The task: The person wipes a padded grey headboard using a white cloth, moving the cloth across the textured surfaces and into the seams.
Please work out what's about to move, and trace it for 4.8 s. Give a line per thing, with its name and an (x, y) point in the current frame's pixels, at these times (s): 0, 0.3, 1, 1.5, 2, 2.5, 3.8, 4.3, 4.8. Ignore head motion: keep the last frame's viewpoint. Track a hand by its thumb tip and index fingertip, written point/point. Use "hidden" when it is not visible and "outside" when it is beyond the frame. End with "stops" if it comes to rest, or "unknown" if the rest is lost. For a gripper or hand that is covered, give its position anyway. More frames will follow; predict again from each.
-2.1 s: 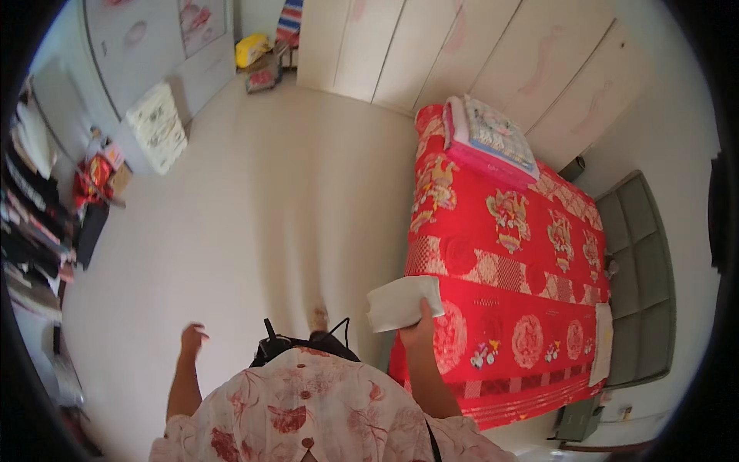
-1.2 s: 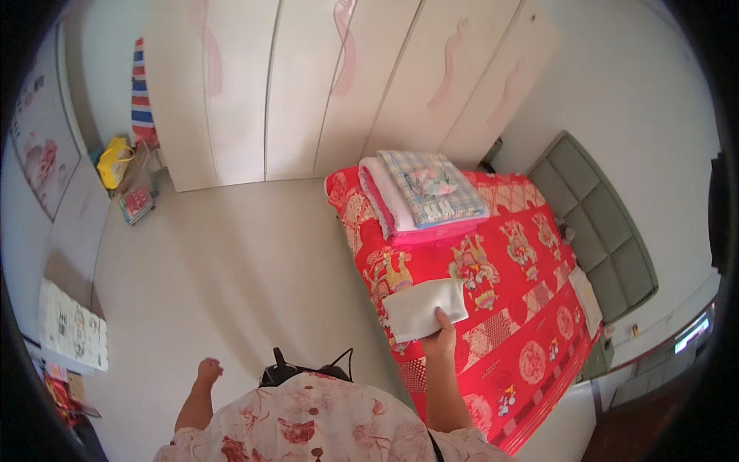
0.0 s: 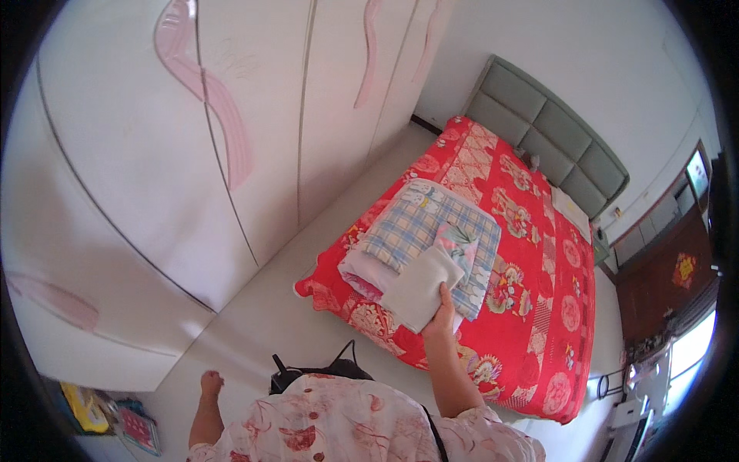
white cleaning cloth: (420, 288) (398, 256) (409, 183) (442, 235) (468, 186) (487, 156) (492, 129) (499, 128) (504, 107)
left hand: (219, 375)/(219, 375) (233, 288)/(235, 288) (338, 131)/(342, 133) (381, 143)/(383, 146) (391, 123)/(393, 126) (422, 106)/(425, 108) (459, 96)/(460, 98) (485, 69)/(487, 66) (509, 77)/(511, 76)
right hand: (442, 284)/(429, 278) (416, 255)/(409, 251) (423, 183)/(424, 185) (449, 237)/(451, 239) (473, 182)/(474, 192) (492, 151)/(494, 160) (496, 124)/(496, 132) (501, 124)/(502, 131) (506, 102)/(507, 109)

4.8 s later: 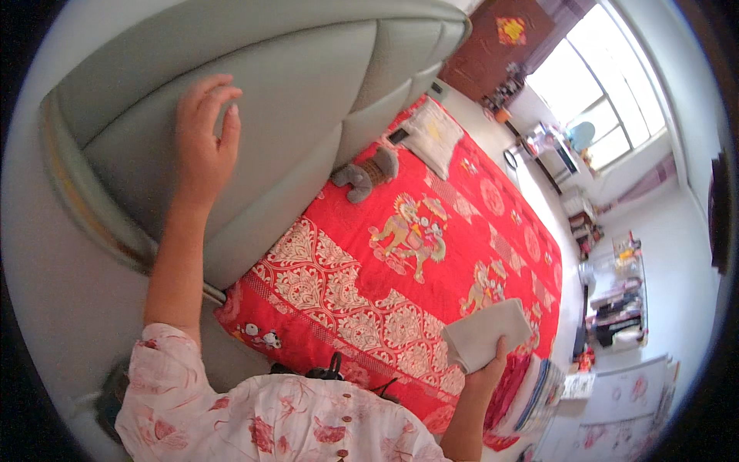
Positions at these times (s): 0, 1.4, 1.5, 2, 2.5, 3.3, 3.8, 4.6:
white cleaning cloth: (486, 335) (440, 210) (442, 213) (459, 196) (442, 156) (450, 126) (456, 50) (404, 12)
left hand: (231, 108)/(235, 93) (206, 55)/(211, 36) (209, 57)/(215, 36) (247, 47)/(254, 28) (367, 32)/(368, 23) (378, 31)/(381, 18) (389, 34)/(397, 23) (389, 37)/(395, 27)
right hand: (505, 339)/(495, 328) (451, 205)/(442, 204) (452, 207)/(443, 208) (471, 193)/(461, 190) (456, 153)/(451, 152) (460, 123)/(456, 123) (458, 49)/(459, 48) (412, 23)/(410, 20)

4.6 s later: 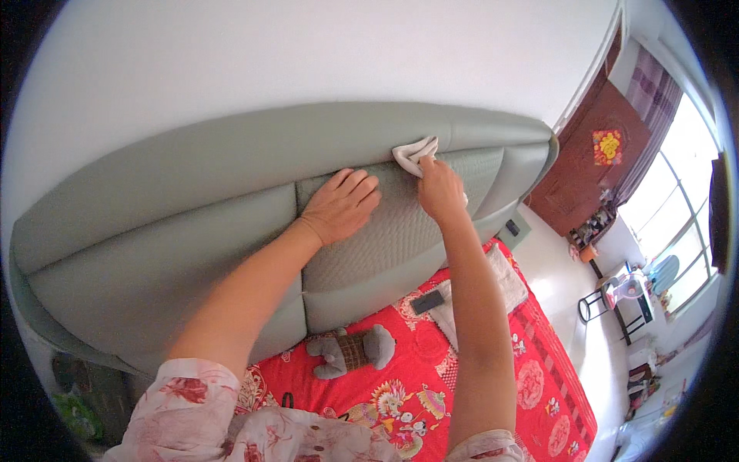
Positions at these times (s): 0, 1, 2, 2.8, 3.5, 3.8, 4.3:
white cleaning cloth: (417, 157) (317, 191) (450, 156) (458, 109) (417, 109) (353, 110) (346, 112)
left hand: (366, 212)/(376, 194) (160, 254)/(159, 241) (196, 262)/(207, 239) (235, 254)/(239, 238) (237, 252)/(240, 236) (242, 254)/(244, 238) (247, 252)/(251, 235)
right hand: (427, 178)/(426, 171) (319, 206)/(319, 199) (453, 155)/(458, 143) (445, 101)/(453, 103) (382, 99)/(388, 104) (307, 111)/(318, 107) (374, 99)/(361, 98)

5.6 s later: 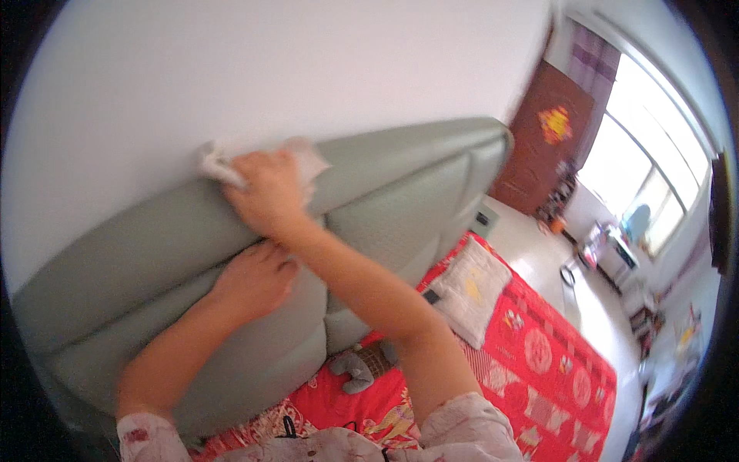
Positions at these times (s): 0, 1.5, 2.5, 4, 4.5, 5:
white cleaning cloth: (271, 162) (324, 135) (306, 151) (311, 376) (311, 390) (390, 372)
left hand: (284, 283)/(286, 265) (284, 280)/(288, 263) (278, 278)/(284, 260) (297, 353)/(304, 354) (305, 366)/(302, 352) (363, 244)/(380, 221)
right hand: (232, 185)/(240, 162) (349, 134)/(337, 140) (329, 154)/(316, 160) (330, 382)/(321, 364) (327, 422)/(324, 387) (391, 377)/(392, 368)

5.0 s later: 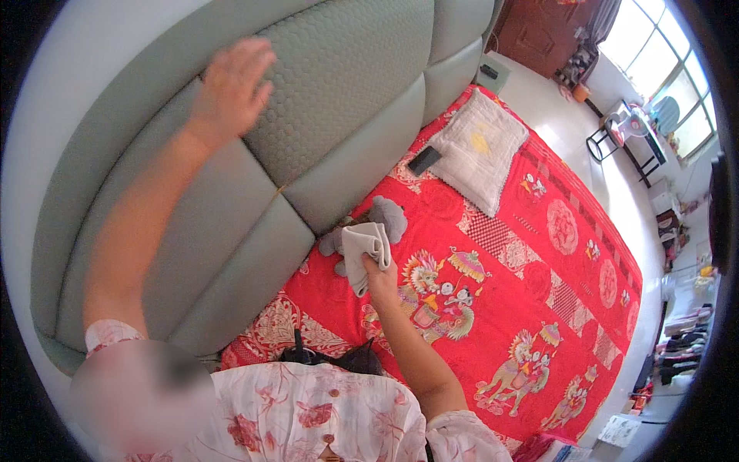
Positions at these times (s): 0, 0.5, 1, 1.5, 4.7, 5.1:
white cleaning cloth: (365, 249) (412, 140) (369, 133) (290, 205) (315, 252) (295, 224)
left hand: (265, 92)/(273, 59) (261, 69)/(285, 43) (254, 66)/(285, 42) (261, 62)/(290, 41) (261, 62)/(283, 44) (277, 62)/(292, 43)
right hand: (365, 256)/(368, 244) (415, 145)/(430, 126) (366, 136)/(379, 121) (291, 218)/(294, 192) (310, 247)/(314, 246) (293, 226)/(295, 218)

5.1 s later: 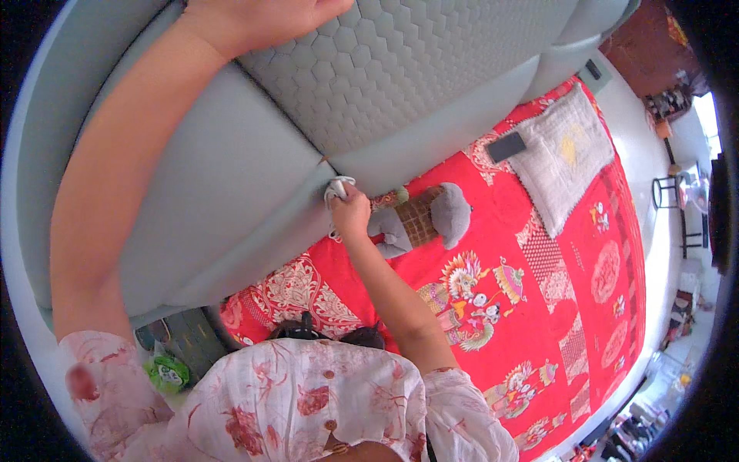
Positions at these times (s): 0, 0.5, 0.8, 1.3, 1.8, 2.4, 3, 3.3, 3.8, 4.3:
white cleaning cloth: (336, 193) (346, 183) (364, 193) (311, 194) (490, 103) (502, 80) (440, 114) (395, 137) (323, 198) (349, 218)
right hand: (333, 196)/(338, 184) (338, 197)/(356, 163) (357, 199)/(362, 172) (304, 214)/(318, 179) (485, 101)/(502, 93) (495, 76)/(514, 66) (432, 112)/(448, 104) (387, 141)/(407, 124) (320, 201)/(331, 174) (351, 219)/(338, 199)

